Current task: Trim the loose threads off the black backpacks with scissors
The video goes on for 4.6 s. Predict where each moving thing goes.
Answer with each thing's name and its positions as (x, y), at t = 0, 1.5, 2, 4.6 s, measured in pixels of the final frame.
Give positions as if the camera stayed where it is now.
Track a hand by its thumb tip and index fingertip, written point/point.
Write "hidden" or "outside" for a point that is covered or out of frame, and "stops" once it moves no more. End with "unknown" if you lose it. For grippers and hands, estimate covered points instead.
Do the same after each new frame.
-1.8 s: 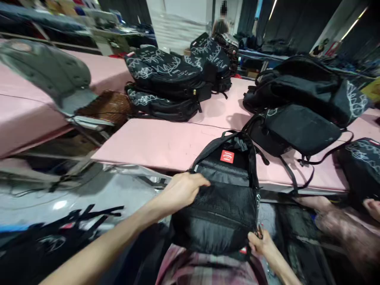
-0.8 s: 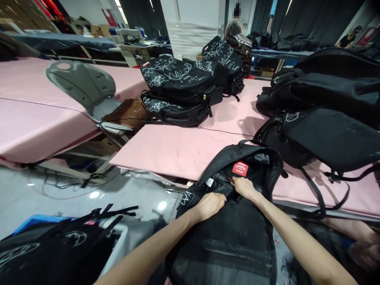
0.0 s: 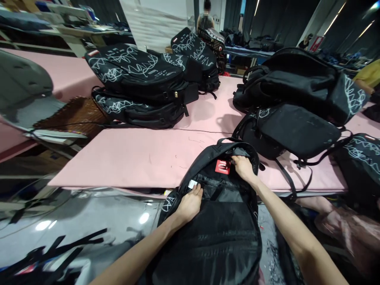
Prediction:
black backpack with white scribble print: (214, 222) (216, 199) (215, 205) (194, 229)
left hand: (196, 199)/(203, 191) (261, 199)/(258, 201) (224, 131)/(218, 135) (168, 200)/(149, 214)
right hand: (232, 164)/(228, 160) (267, 201)/(262, 200) (262, 205)/(260, 211) unknown

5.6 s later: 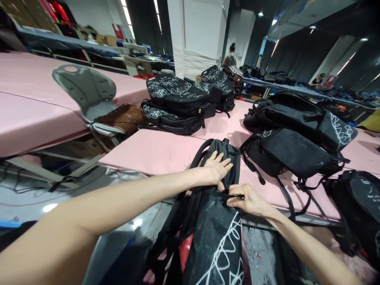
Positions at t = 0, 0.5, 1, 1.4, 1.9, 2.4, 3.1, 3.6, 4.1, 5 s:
black backpack with white scribble print: (215, 218) (217, 213) (216, 211) (216, 208) (217, 209) (197, 198) (194, 195) (208, 205) (196, 214) (209, 213)
small thread snip scissors: (236, 197) (244, 202) hidden hidden hidden (259, 191) (235, 196) (226, 198) (216, 201) (233, 213)
left hand: (222, 190)/(232, 166) (220, 213)/(218, 198) (205, 228)/(212, 229) (198, 233)/(210, 231) (209, 232)/(212, 228) (185, 189)/(180, 191) unknown
right hand: (225, 202)/(240, 204) (229, 210)/(239, 211) (230, 231)/(226, 232) (227, 234)/(223, 232) (229, 236)/(225, 239) (249, 188)/(245, 189) (229, 192)/(224, 181) (209, 248)/(202, 230) (212, 202)/(210, 195) (220, 221)/(221, 210)

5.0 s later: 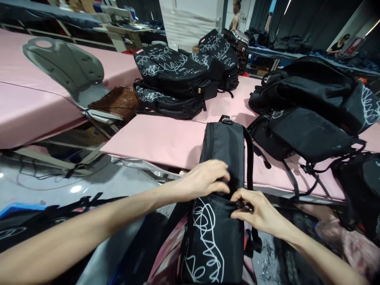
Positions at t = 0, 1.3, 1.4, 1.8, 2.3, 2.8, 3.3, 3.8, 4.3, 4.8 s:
black backpack with white scribble print: (217, 206) (225, 195) (223, 194) (224, 195) (222, 199) (253, 224) (246, 152) (239, 145) (257, 154) (257, 129)
small thread snip scissors: (243, 206) (241, 238) (239, 238) (239, 237) (226, 198) (262, 195) (344, 187) (317, 125) (327, 86) (305, 90)
left hand: (228, 192)/(230, 180) (213, 213)/(217, 216) (208, 208)/(219, 209) (202, 188)/(206, 192) (220, 158)/(213, 140) (233, 185)/(237, 177) (220, 166)/(231, 163) (223, 173)/(233, 164) unknown
right hand: (229, 214)/(230, 202) (238, 223)/(230, 219) (236, 223)/(230, 219) (237, 221)/(231, 218) (236, 197)/(233, 193) (257, 284)/(251, 272) (319, 171)/(311, 167) (311, 120)/(304, 123) (322, 87)/(319, 91) (296, 88)/(294, 100)

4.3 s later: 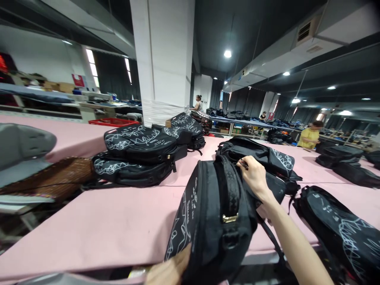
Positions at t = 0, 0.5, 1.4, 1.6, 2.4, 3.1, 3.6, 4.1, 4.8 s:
black backpack with white scribble print: (214, 222) (201, 208) (166, 235) (171, 257) (171, 256) (154, 236) (176, 243) (179, 253) (180, 244)
small thread snip scissors: (242, 164) (229, 170) (225, 186) (236, 211) (225, 184) (191, 176) (203, 161) (207, 166) (214, 173)
right hand: (240, 165)/(240, 166) (224, 170)/(226, 176) (221, 189)/(221, 194) (224, 208)/(227, 214) (203, 184)/(208, 193) (174, 184)/(186, 186) (191, 167)/(195, 171) unknown

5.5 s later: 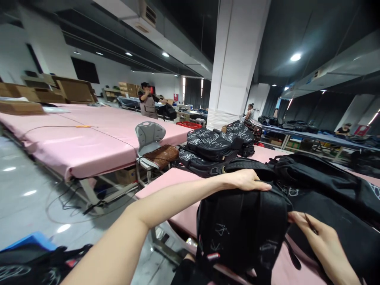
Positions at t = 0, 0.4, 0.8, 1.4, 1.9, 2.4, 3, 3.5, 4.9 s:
black backpack with white scribble print: (243, 226) (242, 227) (245, 225) (268, 267) (222, 276) (224, 273) (223, 269) (221, 270) (217, 273)
small thread snip scissors: (311, 224) (288, 208) (290, 211) outside (257, 271) (255, 266) (235, 251) (233, 250) (222, 226)
left hand: (274, 189)/(252, 193) (261, 183)/(255, 190) (225, 198)/(213, 212) (241, 232)/(261, 234) (223, 241)/(228, 250) (223, 246)/(226, 255) (223, 253)/(224, 248) (222, 253)/(223, 251) (204, 233)/(206, 238)
right hand: (293, 218)/(291, 220) (268, 201)/(266, 196) (274, 208)/(272, 204) (322, 255)/(309, 242) (247, 264)/(256, 281) (251, 266)/(255, 270) (234, 254)/(235, 248) (233, 252)/(232, 251) (223, 226)/(222, 223)

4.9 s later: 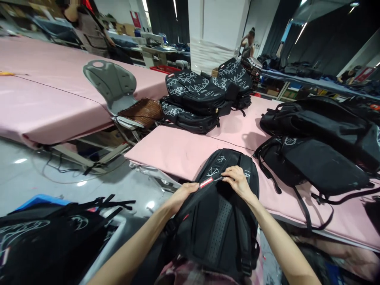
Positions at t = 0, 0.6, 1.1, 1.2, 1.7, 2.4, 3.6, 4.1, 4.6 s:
small thread snip scissors: (221, 178) (216, 178) (212, 181) (211, 182) (215, 184) (224, 181) stops
left hand: (204, 187)/(206, 190) (202, 186)/(202, 191) (204, 185)/(200, 193) (205, 185)/(203, 193) (207, 188)/(204, 196) (209, 199)/(211, 193) stops
right hand: (223, 178)/(221, 176) (218, 178)/(216, 176) (213, 184)/(212, 181) (212, 185)/(211, 182) (215, 188)/(213, 184) (227, 181)/(224, 179) stops

